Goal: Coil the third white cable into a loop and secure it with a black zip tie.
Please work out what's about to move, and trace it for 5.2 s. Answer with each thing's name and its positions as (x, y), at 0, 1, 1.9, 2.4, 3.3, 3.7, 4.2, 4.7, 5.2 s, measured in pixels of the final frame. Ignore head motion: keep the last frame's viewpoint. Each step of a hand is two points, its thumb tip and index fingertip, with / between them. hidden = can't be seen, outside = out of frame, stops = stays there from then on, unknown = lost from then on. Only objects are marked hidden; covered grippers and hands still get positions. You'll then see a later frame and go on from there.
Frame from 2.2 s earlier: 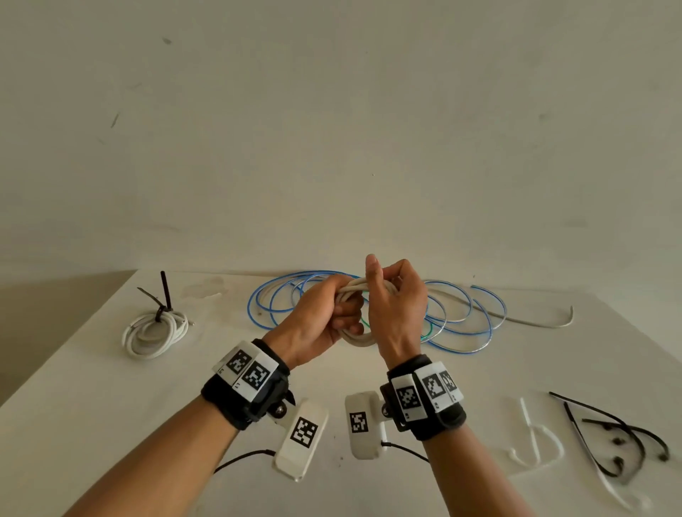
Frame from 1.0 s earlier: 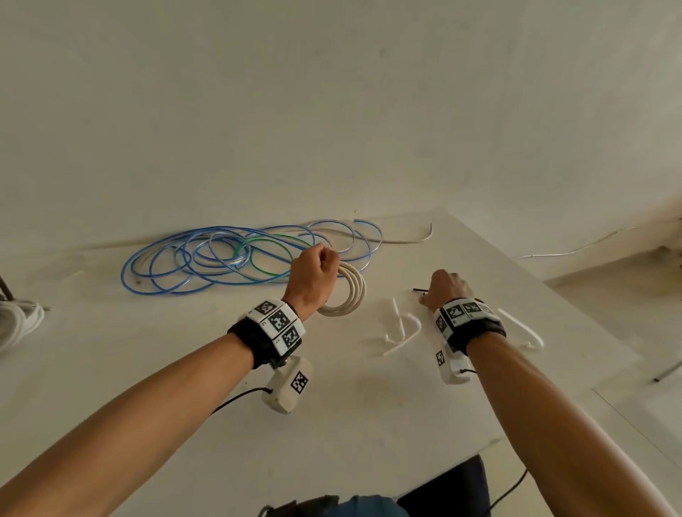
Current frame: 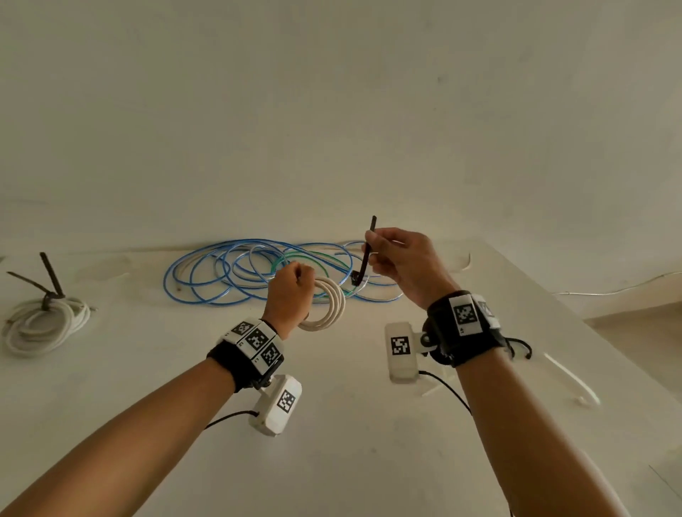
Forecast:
white cable coil: (322, 304) (206, 255) (213, 257) (217, 255) (223, 258) (239, 271) (255, 283) (260, 288) (235, 274)
black zip tie: (367, 254) (186, 240) (199, 237) (215, 231) (218, 226) (227, 235) (250, 240) (256, 233) (215, 225)
left hand: (306, 267)/(308, 285) (188, 228)/(207, 243) (207, 226)/(208, 247) (227, 233)/(225, 251) (231, 233)/(238, 239) (242, 240)/(248, 257) (260, 251)/(270, 266) (272, 259)/(271, 274) (237, 239)/(240, 255)
right hand: (370, 236)/(366, 241) (224, 269)/(222, 265) (223, 251)/(221, 265) (244, 238)/(240, 255) (246, 233)/(242, 252) (253, 227)/(250, 237) (284, 221)/(283, 232) (289, 218)/(286, 230) (236, 261)/(240, 273)

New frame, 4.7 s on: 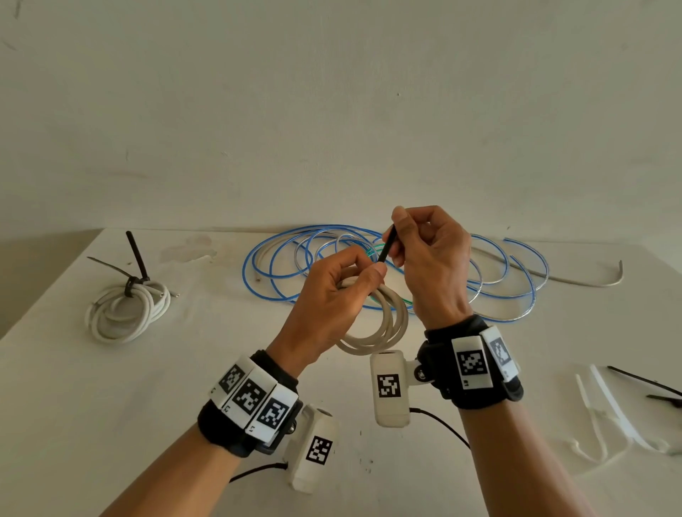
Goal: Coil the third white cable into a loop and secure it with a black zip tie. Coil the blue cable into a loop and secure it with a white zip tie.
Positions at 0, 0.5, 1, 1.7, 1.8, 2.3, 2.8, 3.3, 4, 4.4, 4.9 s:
white cable coil: (372, 318) (339, 292) (209, 317) (83, 366) (83, 365) stops
black zip tie: (387, 245) (332, 233) (160, 262) (10, 327) outside (31, 308) stops
blue cable: (318, 260) (318, 260) (318, 260) (318, 260) (318, 260) (337, 277) (382, 238) (413, 211) (427, 193) (421, 203) (398, 220)
left hand: (380, 266)/(375, 286) (334, 234)/(337, 257) (213, 294)/(217, 278) (103, 344)/(80, 331) (148, 341)/(134, 329) (334, 291)/(330, 223) (355, 172)/(356, 159) (366, 152)/(372, 139) outside (379, 4)/outside (271, 46)/(298, 45)
right hand: (403, 210)/(397, 225) (332, 265)/(334, 278) (224, 301)/(226, 294) (237, 336)/(250, 318) (278, 307)/(288, 289) (337, 265)/(326, 263) (416, 264)/(411, 273) (509, 229)/(495, 222) (449, 235)/(457, 213) (409, 238)/(414, 264) (482, 183)/(490, 190)

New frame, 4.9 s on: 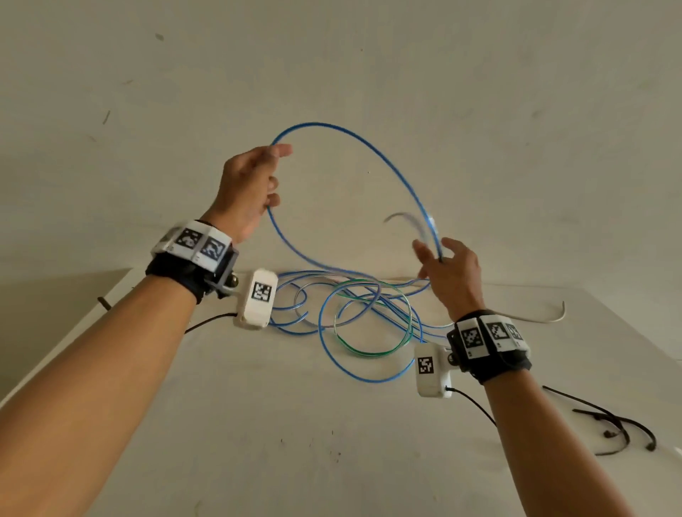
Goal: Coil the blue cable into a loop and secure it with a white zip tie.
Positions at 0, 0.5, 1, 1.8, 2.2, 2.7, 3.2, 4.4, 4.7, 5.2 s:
blue cable: (352, 261) (346, 254) (355, 250) (351, 273) (320, 277) (320, 282) (310, 278) (311, 285) (307, 311) (300, 289)
left hand: (275, 153)/(292, 152) (259, 155)/(260, 147) (275, 183)/(302, 195) (286, 213)/(287, 217) (245, 201)/(255, 221) (283, 249)/(302, 263) (294, 272)/(273, 249) (291, 266)/(292, 254) (315, 310)/(324, 283) (294, 266)/(293, 251)
right hand: (420, 238)/(431, 242) (364, 276)/(365, 264) (417, 179)/(418, 198) (459, 183)/(449, 223) (399, 249)/(418, 264) (344, 261)/(355, 249) (322, 280)/(331, 273) (330, 268)/(338, 261) (306, 309)/(312, 302) (332, 263)/(341, 268)

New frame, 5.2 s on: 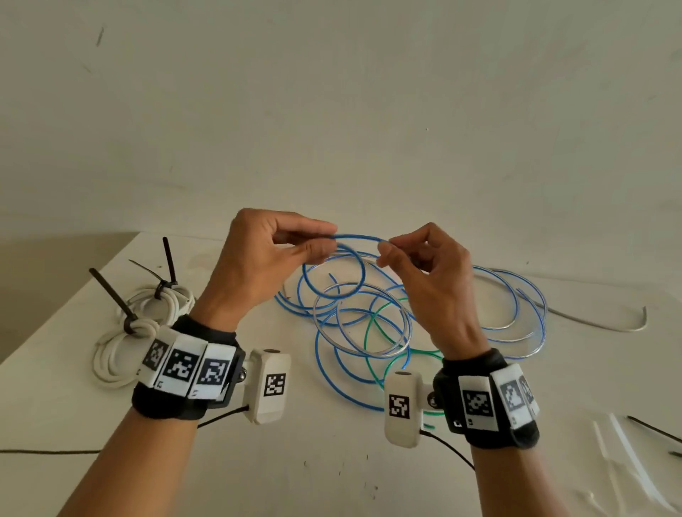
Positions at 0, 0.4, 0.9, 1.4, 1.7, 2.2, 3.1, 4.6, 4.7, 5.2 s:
blue cable: (339, 277) (341, 282) (336, 280) (353, 259) (344, 287) (332, 242) (322, 247) (342, 273) (340, 263) (348, 246)
left hand: (334, 247)/(332, 228) (337, 262)/(335, 227) (335, 265)/(339, 244) (341, 251)/(340, 225) (343, 243)/(345, 275) (303, 205)/(314, 235) (294, 208)/(295, 238) (349, 227)/(325, 263) (341, 215)/(325, 256) (328, 210)/(337, 242)
right hand: (383, 246)/(394, 254) (366, 259)/(362, 252) (391, 239)/(388, 237) (374, 251)/(377, 245) (357, 268)/(355, 262) (350, 251)/(358, 247) (344, 250)/(346, 261) (366, 260)/(354, 278) (362, 250)/(346, 266) (377, 234)/(356, 260)

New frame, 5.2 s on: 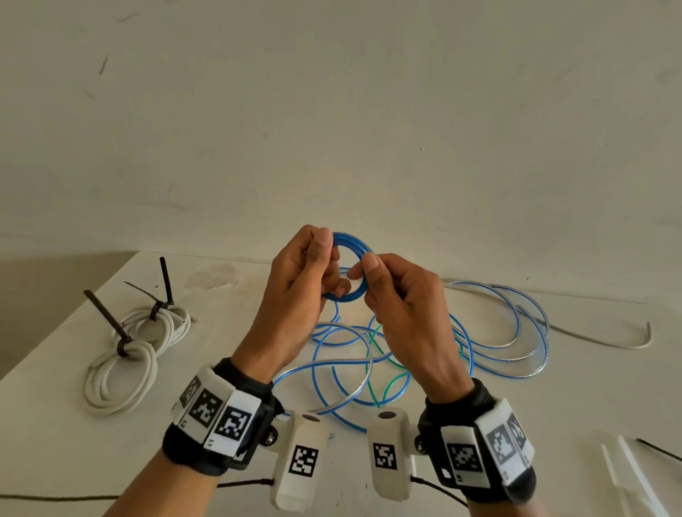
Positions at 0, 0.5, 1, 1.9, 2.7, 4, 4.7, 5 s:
blue cable: (343, 268) (344, 316) (332, 264) (329, 270) (344, 303) (335, 270) (337, 311) (340, 315)
left hand: (324, 231)/(332, 263) (344, 269)/(342, 306) (307, 225)/(322, 260) (325, 230)/(322, 262) (352, 272)/(348, 295) (331, 230)/(329, 265) (358, 283)/(351, 303) (363, 285)/(354, 298)
right hand: (372, 256)/(352, 281) (357, 295)/(363, 324) (354, 264)/(340, 288) (366, 260)/(351, 270) (364, 291)/(363, 311) (375, 256)/(350, 260) (358, 296)/(358, 319) (356, 304)/(356, 326)

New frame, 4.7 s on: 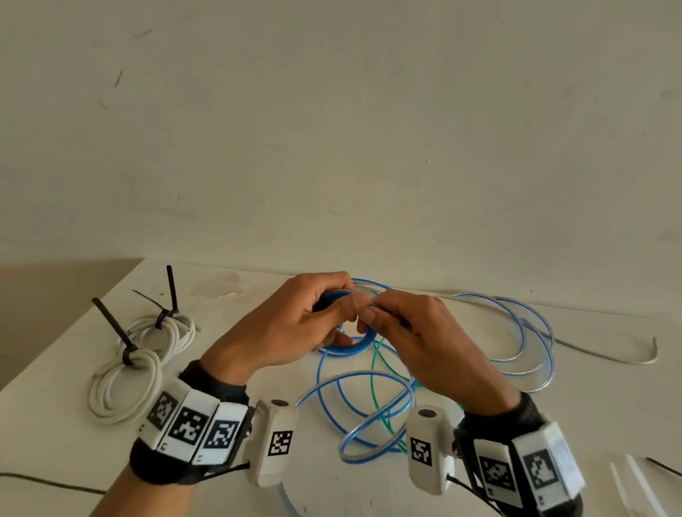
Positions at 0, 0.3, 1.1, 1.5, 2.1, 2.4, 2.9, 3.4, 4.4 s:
blue cable: (345, 323) (348, 327) (344, 302) (340, 302) (353, 286) (346, 329) (350, 271) (345, 306) (368, 279)
left hand: (366, 295)/(359, 316) (372, 298)/(362, 310) (349, 268)/(347, 279) (356, 278)/(352, 298) (351, 252)/(358, 276) (362, 292)/(359, 319) (324, 230)/(343, 261) (369, 276)/(366, 295) (342, 266)/(350, 261)
right hand: (366, 308)/(365, 331) (364, 317)/(364, 339) (369, 293)/(367, 321) (380, 286)/(361, 307) (384, 276)/(373, 305) (367, 305)/(358, 327) (381, 270)/(359, 299) (380, 290)/(364, 312) (417, 260)/(411, 255)

